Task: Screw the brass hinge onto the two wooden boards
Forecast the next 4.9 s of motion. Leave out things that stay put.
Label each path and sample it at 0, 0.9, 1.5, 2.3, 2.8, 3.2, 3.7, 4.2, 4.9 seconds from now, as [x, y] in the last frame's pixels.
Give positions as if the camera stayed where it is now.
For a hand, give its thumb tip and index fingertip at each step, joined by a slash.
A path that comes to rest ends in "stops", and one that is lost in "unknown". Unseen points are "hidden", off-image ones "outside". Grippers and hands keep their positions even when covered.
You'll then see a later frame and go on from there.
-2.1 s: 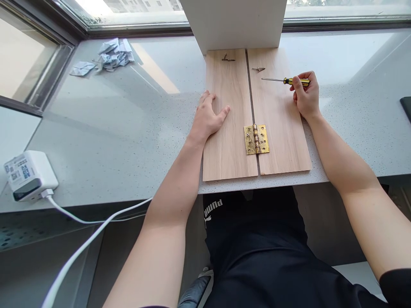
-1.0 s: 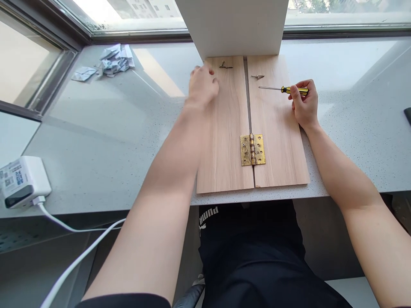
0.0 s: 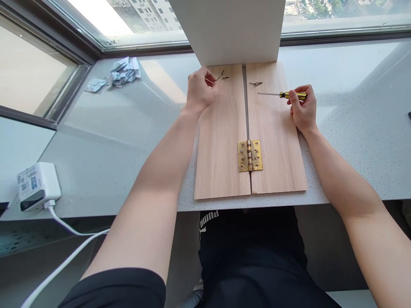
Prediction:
yellow and black screwdriver: [286, 95] [289, 93] [288, 93] [290, 92] [288, 93] [284, 93] [253, 139] [246, 149] [237, 150]
small metal screw: [216, 80] [235, 165] [239, 165] [241, 168] stops
left hand: [219, 84]/[212, 84] [234, 160]/[238, 162] [239, 161]/[242, 168] [243, 163]/[242, 169] [243, 165]/[242, 169] [245, 167]/[243, 160] [246, 167]/[238, 163] [246, 165]/[241, 162] [246, 165]/[242, 163]
right hand: [289, 90]/[292, 95] [291, 88]/[298, 92] [292, 88]/[300, 90] [291, 88]/[298, 88] [290, 88]/[297, 91] [283, 84]/[290, 85] [210, 154]/[222, 134] [239, 150]/[244, 152] [218, 166]/[236, 148]

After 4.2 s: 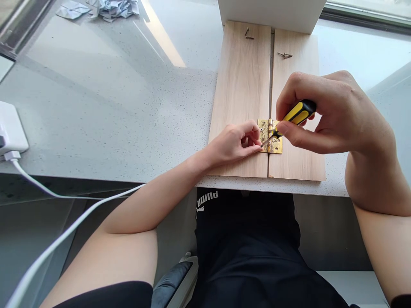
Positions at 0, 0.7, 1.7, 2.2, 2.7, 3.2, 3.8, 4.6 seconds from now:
yellow and black screwdriver: [290, 121] [279, 120] [271, 124] [269, 127] [276, 120] [271, 125] [272, 120] [272, 119]
left hand: [260, 147]/[256, 143] [259, 147]/[256, 144] [260, 147]/[256, 146] [259, 147]/[257, 143] [256, 148]/[257, 146] [222, 99]/[213, 90] [227, 104]/[219, 97] [230, 105]/[221, 98]
right hand: [279, 122]/[288, 124] [253, 136]/[275, 119] [273, 123]/[241, 129] [274, 121]/[247, 133] [262, 122]/[260, 119] [268, 124]/[231, 111] [273, 121]/[261, 120] [273, 111]/[251, 110]

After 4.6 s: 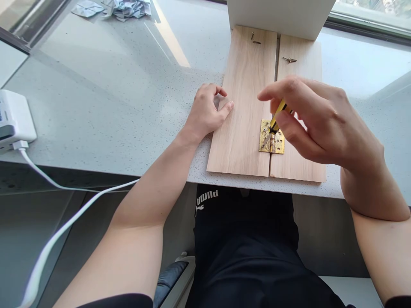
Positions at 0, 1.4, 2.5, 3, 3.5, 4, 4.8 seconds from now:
left hand: [234, 106]/[225, 98] [238, 106]/[226, 99] [254, 144]/[253, 142] [257, 152]/[260, 146] stops
right hand: [279, 111]/[257, 110] [261, 127]/[276, 124] [264, 125]/[256, 119] [268, 127]/[271, 127] [268, 118]/[273, 120] [267, 125]/[277, 124] [284, 122]/[268, 133]

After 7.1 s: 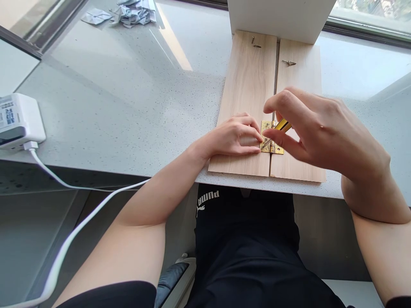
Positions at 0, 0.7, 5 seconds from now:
right hand: [273, 123]/[269, 122] [281, 124]/[266, 128] [273, 141]/[265, 139]

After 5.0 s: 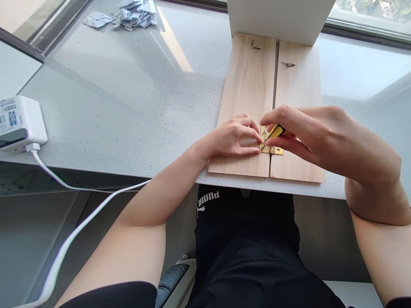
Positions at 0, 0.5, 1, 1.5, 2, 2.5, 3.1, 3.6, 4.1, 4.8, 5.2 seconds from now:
yellow and black screwdriver: [274, 133] [276, 131] [278, 134] [275, 129] [278, 126] [275, 133] [301, 89] [287, 103] [290, 101] [287, 103] [287, 103]
left hand: [259, 151]/[262, 147] [259, 152]/[260, 147] [259, 150]/[261, 147] [259, 150]/[263, 146] [258, 150]/[260, 146] [259, 150]/[263, 146] [257, 149]/[258, 144] [252, 128]/[253, 123] [263, 104]/[258, 88] [262, 109]/[259, 90] [261, 108]/[257, 90]
right hand: [272, 143]/[264, 140] [284, 133]/[278, 140] [262, 138]/[282, 137] [273, 134]/[270, 134] [265, 130]/[274, 133] [266, 140]/[279, 143] [307, 76]/[308, 85] [292, 110]/[297, 106] [296, 107]/[297, 103] [292, 107]/[290, 104] [291, 109]/[290, 104]

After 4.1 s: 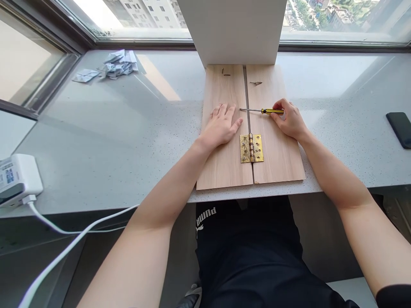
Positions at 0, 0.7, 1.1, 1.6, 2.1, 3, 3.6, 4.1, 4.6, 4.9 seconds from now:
right hand: [272, 116]/[272, 112] [268, 117]/[266, 114] [268, 118]/[266, 114] [265, 117]/[265, 114] [268, 119]/[264, 114] [265, 119]/[263, 115] [265, 119]/[263, 115] [262, 118]/[262, 115] [266, 120]/[263, 116] [267, 119]/[263, 115]

